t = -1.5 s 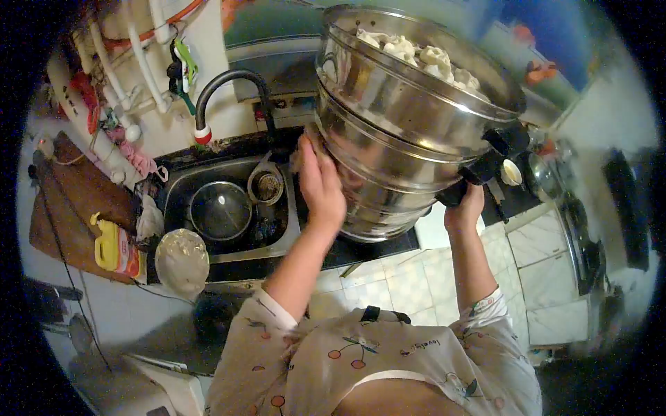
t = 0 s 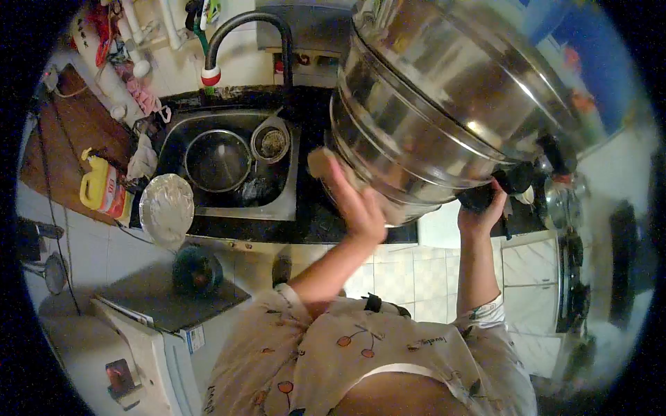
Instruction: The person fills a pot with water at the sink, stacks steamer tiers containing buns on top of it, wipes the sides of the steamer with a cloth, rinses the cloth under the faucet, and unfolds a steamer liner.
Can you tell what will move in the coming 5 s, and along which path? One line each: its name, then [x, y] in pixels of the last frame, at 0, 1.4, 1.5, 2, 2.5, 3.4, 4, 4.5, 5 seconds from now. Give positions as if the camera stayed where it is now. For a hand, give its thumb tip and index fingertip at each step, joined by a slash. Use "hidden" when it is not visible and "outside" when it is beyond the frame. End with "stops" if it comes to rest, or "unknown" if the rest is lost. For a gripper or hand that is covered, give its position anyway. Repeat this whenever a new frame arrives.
beige cleaning cloth: [322, 166] [341, 212] [354, 222] [417, 258] [439, 215] [454, 225] [450, 203] [439, 212] [421, 232]
left hand: [373, 183]/[336, 156] [363, 220]/[341, 199] [384, 235]/[366, 214] [422, 273]/[424, 240] [349, 177]/[323, 116] [342, 173]/[301, 124] [330, 170]/[289, 127] [327, 166]/[300, 125] [320, 167]/[299, 129]
right hand: [499, 180]/[488, 167] [497, 179]/[489, 164] [499, 178]/[489, 163] [415, 258]/[406, 251] [433, 220]/[438, 215] [460, 226]/[468, 222] [437, 211]/[442, 211] [433, 217]/[442, 211] [421, 239]/[419, 223]

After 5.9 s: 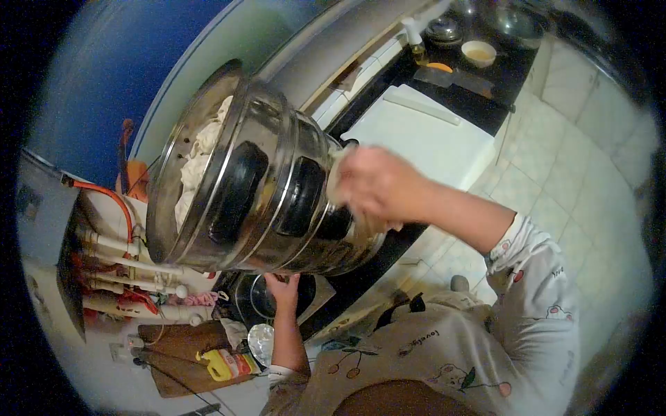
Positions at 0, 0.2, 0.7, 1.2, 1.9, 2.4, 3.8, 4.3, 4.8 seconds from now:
beige cleaning cloth: [349, 187] [354, 155] [308, 231] [210, 235] [226, 319] [258, 277] [285, 241] [222, 258] [183, 192]
left hand: [296, 272]/[274, 264] [297, 270]/[275, 264] [299, 269]/[262, 256] [297, 271]/[261, 256] [260, 340]/[240, 304] [261, 282]/[262, 276] [281, 243]/[289, 239] [219, 262]/[225, 252] [150, 184]/[172, 167]
right hand: [351, 200]/[351, 194] [354, 158]/[351, 150] [300, 228]/[291, 218] [220, 227]/[207, 222] [248, 346]/[223, 336] [369, 185]/[369, 163] [381, 202]/[381, 200] [355, 144]/[365, 119] [152, 205]/[158, 191]

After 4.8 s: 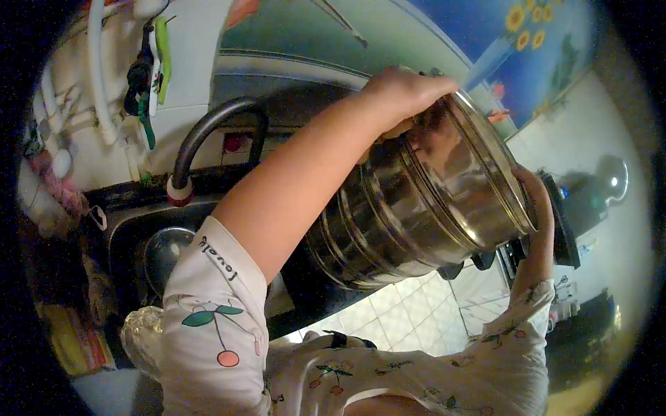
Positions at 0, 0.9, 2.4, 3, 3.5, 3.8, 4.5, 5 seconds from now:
beige cleaning cloth: [406, 116] [402, 115] [491, 185] [465, 116] [392, 68] [434, 67] [439, 77] [414, 98]
left hand: [449, 85]/[426, 91] [442, 78]/[425, 84] [521, 220]/[540, 209] [517, 214]/[530, 214] [519, 214]/[532, 214] [520, 211]/[532, 211] [516, 203]/[533, 201] [518, 211]/[538, 211]
right hand: [526, 180]/[515, 166] [523, 163]/[509, 158] [491, 199]/[496, 182] [462, 110]/[470, 105] [399, 62]/[393, 63] [437, 75]/[431, 74] [439, 75]/[438, 77] [415, 99]/[413, 94]

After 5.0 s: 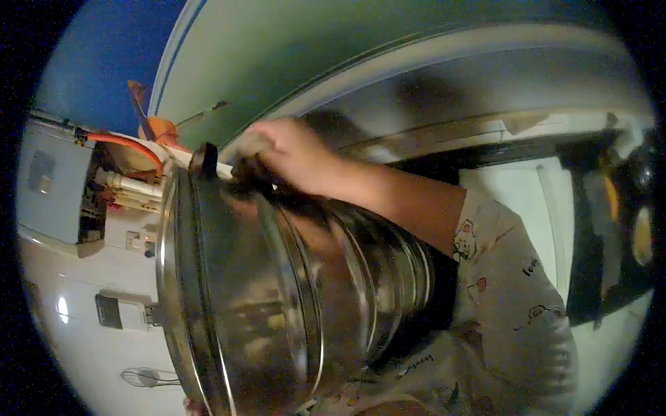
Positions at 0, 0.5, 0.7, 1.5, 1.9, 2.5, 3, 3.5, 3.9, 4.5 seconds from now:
beige cleaning cloth: [251, 153] [408, 260] [433, 317] [380, 206] [447, 298] [432, 340] [322, 363] [310, 290] [316, 249] [344, 322]
left hand: [216, 408]/[182, 403] outside/[189, 404] outside/[188, 409] outside/[193, 412] outside outside [308, 350]/[320, 342] [294, 282]/[303, 270] [311, 251]/[315, 238] [351, 329]/[344, 325]
right hand: [256, 152]/[246, 148] [407, 276]/[396, 246] [440, 327]/[425, 301] [383, 210]/[371, 209] [435, 323]/[441, 303] [418, 353]/[422, 347] [329, 372]/[319, 360] [415, 355]/[432, 341] [422, 329]/[443, 312] [432, 323]/[442, 311]

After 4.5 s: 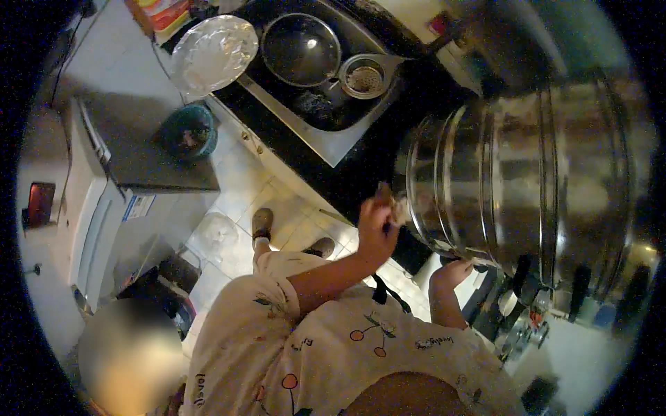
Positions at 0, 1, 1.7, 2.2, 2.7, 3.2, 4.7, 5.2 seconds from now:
beige cleaning cloth: [392, 206] [355, 122] outside outside [349, 14] [333, 46] [319, 58] [328, 55]
left hand: [397, 220]/[394, 210] [347, 130]/[348, 112] outside outside outside [330, 39]/[336, 52] [331, 47]/[334, 59] [335, 33]/[337, 44]
right hand: [469, 258]/[467, 252] [364, 177]/[373, 160] [410, 56]/[431, 79] [413, 68]/[434, 80] [365, 24]/[351, 24] [330, 30]/[335, 37] [332, 43]/[336, 45] [360, 37]/[359, 38]

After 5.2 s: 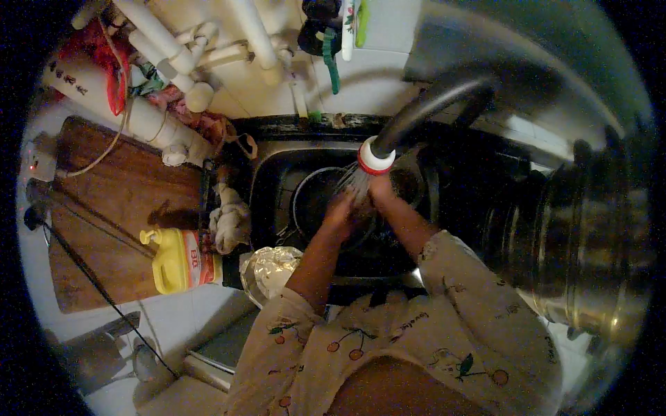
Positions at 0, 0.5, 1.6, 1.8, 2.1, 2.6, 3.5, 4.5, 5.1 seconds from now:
beige cleaning cloth: [360, 208] [358, 190] [342, 216] [341, 219] [323, 214] [338, 216] [345, 194] [349, 204] [354, 190]
left hand: [350, 190]/[357, 189] [342, 206]/[338, 186] [338, 193]/[349, 185] [335, 192]/[342, 191] [313, 196]/[315, 194] [333, 201]/[336, 193] [327, 185]/[344, 185] [341, 186]/[352, 188] [354, 203]/[345, 179]
right hand: [366, 165]/[364, 162] [373, 171]/[372, 173] [334, 212]/[336, 222] [328, 223]/[329, 230] [310, 218]/[308, 217] [333, 217]/[327, 207] [354, 188]/[355, 181] [340, 195]/[347, 195] [354, 178]/[349, 165]

